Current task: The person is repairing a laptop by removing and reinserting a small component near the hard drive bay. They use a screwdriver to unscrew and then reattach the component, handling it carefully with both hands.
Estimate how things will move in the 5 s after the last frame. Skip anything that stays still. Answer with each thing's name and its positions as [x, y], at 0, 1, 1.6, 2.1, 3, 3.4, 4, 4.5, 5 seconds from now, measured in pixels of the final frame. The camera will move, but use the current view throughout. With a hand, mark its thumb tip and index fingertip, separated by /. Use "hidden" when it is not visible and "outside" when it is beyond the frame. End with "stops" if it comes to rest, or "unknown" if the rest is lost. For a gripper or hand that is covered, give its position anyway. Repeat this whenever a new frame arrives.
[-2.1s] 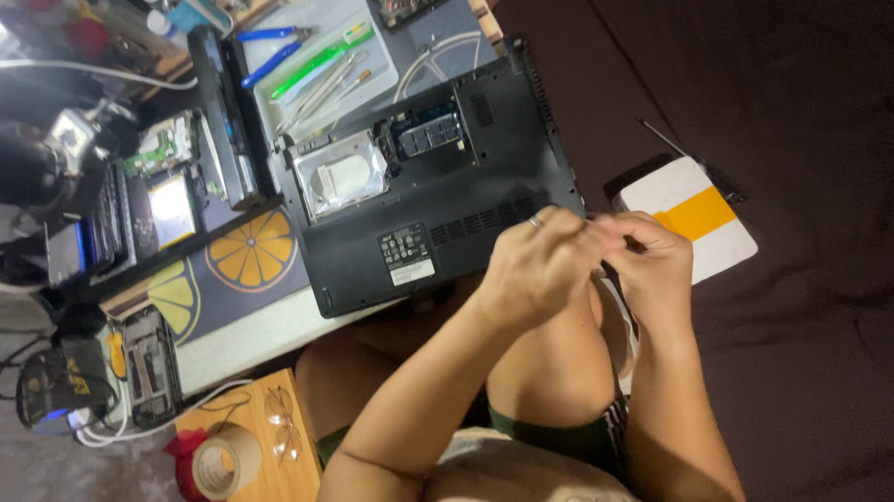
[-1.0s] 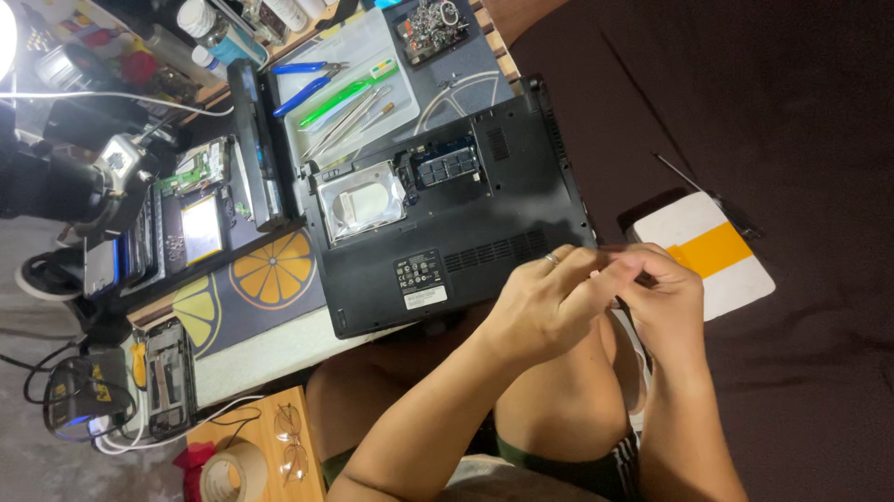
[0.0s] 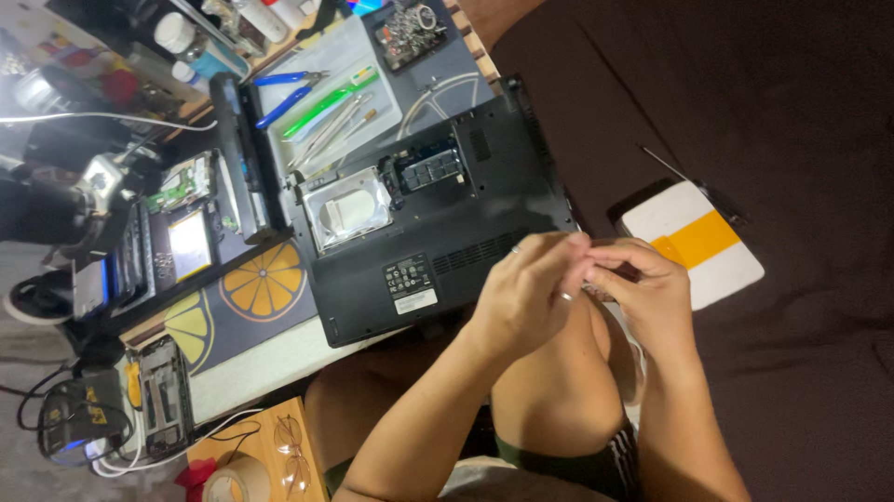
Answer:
small silver screwdriver with red cap: [581, 251] [584, 249] [603, 249] [578, 254] [583, 253] [580, 265] [582, 251] stops
left hand: [587, 264]/[575, 238] [590, 263]/[579, 238] [588, 267]/[596, 240] [589, 262]/[574, 233] [591, 263]/[582, 237] [583, 276]/[603, 256] [595, 264]/[582, 234] [583, 258]/[564, 230] [588, 258]/[574, 235]

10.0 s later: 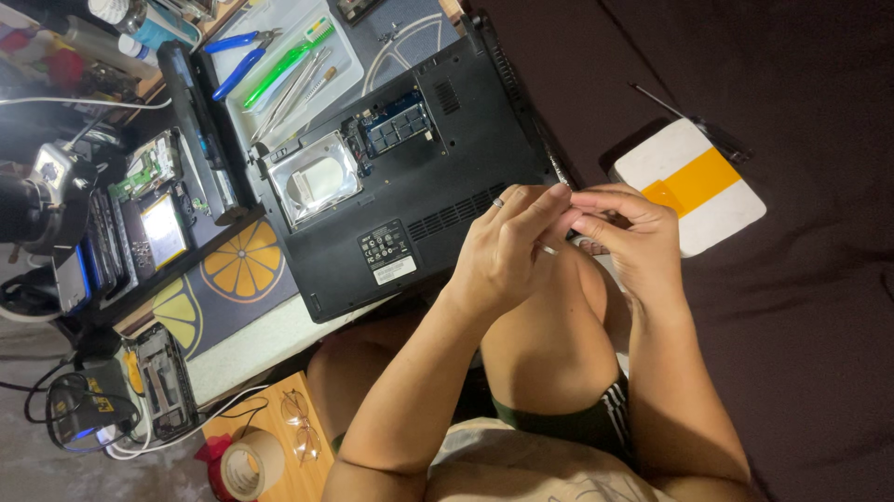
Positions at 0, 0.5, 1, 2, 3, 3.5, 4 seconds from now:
small silver screwdriver with red cap: [563, 201] [572, 200] [561, 196] [534, 168] [522, 186] stops
left hand: [575, 214]/[554, 188] [560, 226]/[561, 191] [570, 210]/[551, 181] [542, 170]/[498, 122] [534, 181]/[483, 142] [527, 179]/[481, 145] [520, 180]/[474, 147]
right hand: [575, 220]/[578, 194] [574, 220]/[578, 196] [575, 220]/[580, 195] [589, 208]/[583, 192] [568, 230]/[573, 206] stops

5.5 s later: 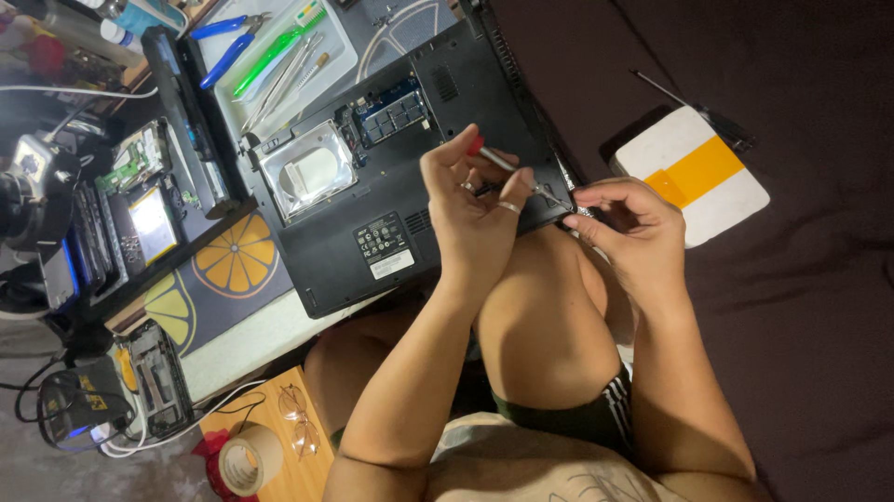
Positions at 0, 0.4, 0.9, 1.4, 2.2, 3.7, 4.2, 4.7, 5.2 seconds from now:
small silver screwdriver with red cap: [517, 173] [498, 190] [538, 204] [545, 196] [549, 189] [569, 176] [551, 173] [552, 177] [555, 184]
left hand: [523, 170]/[470, 130] [517, 200]/[475, 165] [547, 215]/[553, 187] [551, 210]/[561, 179] [556, 208]/[567, 169] [564, 197]/[579, 158] [566, 201]/[556, 160] [559, 201]/[563, 161] [557, 208]/[571, 167]

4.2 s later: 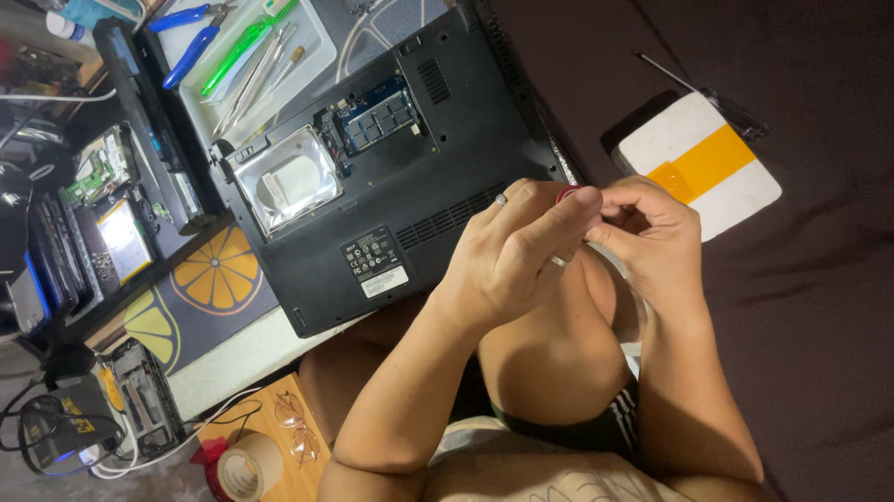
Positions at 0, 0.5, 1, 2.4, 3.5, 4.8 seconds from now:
small silver screwdriver with red cap: [570, 197] [571, 199] [574, 207] [468, 264] [506, 265] [478, 273]
left hand: [585, 223]/[579, 187] [576, 222]/[587, 186] [574, 229]/[595, 193] [489, 281]/[475, 253] [501, 289]/[518, 264] [495, 280]/[490, 264]
right hand: [578, 223]/[591, 204] [578, 222]/[589, 201] [578, 219]/[589, 203] [501, 276]/[522, 226] [517, 252]/[522, 240] [507, 263]/[512, 254]

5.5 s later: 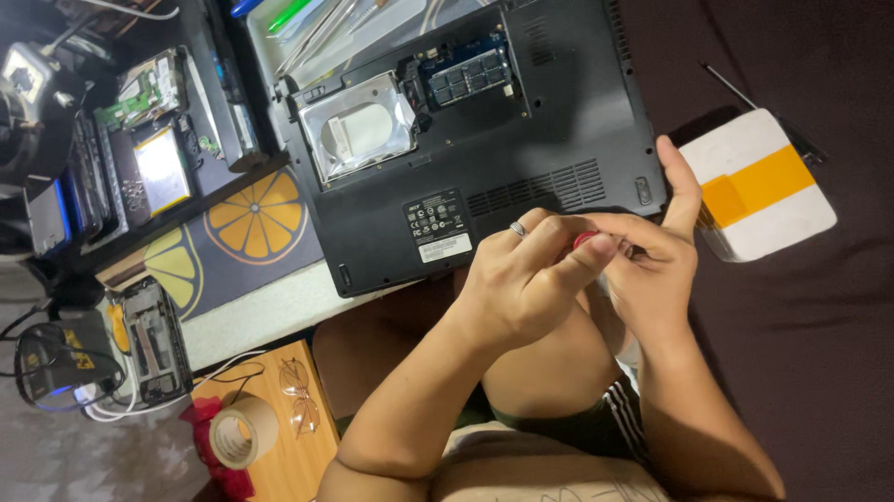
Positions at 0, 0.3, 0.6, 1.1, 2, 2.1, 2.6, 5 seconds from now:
small silver screwdriver with red cap: [584, 241] [580, 225] [588, 230] [584, 234] [583, 232] [574, 231] [575, 235] [376, 250]
left hand: [592, 250]/[605, 230] [593, 251]/[596, 225] [598, 250]/[603, 227] [591, 251]/[610, 223] [590, 254]/[601, 223] [595, 247]/[594, 217] [591, 250]/[585, 219] [401, 252]/[323, 241]

